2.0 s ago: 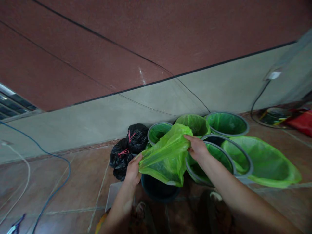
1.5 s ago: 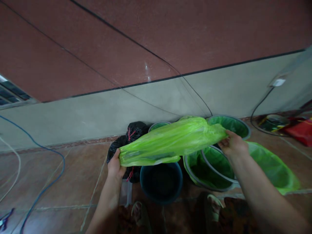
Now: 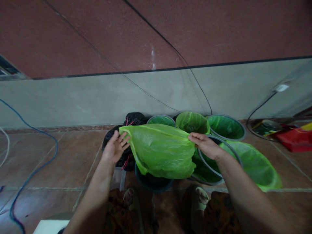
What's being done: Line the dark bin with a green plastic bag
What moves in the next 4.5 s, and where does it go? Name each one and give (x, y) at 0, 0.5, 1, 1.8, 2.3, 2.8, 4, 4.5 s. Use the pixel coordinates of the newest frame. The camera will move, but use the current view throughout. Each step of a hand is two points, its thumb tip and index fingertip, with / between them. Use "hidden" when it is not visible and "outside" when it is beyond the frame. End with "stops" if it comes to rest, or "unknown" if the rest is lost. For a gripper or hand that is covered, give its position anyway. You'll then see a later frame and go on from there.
green plastic bag: (161, 151) (183, 155) (190, 151) (175, 154) (183, 160) (170, 150) (173, 151) (197, 161)
right hand: (187, 138)/(188, 142) (199, 125)/(195, 130) (221, 125)/(222, 128) (166, 160)/(169, 140) (167, 149)/(165, 151) (199, 144)/(193, 140) (218, 141)/(213, 138) (170, 157)/(171, 150)

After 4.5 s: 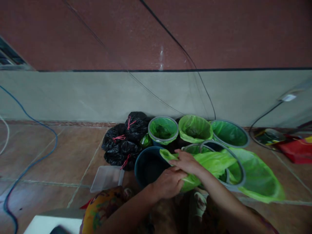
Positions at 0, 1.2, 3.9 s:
green plastic bag: (201, 166) (170, 139) (157, 171)
left hand: (185, 182)/(192, 182) (122, 141)/(124, 139) (150, 165)/(150, 158)
right hand: (172, 160)/(173, 152) (217, 145)/(211, 138) (154, 158)/(153, 157)

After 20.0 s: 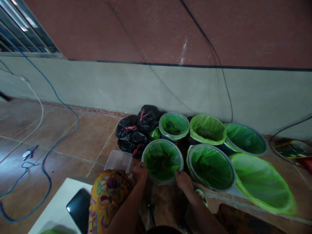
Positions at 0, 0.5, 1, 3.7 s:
dark blue round bin: (162, 164) (162, 163) (159, 163) (164, 158)
right hand: (176, 172)/(175, 179) (179, 162)/(181, 160) (175, 160)/(180, 154) unknown

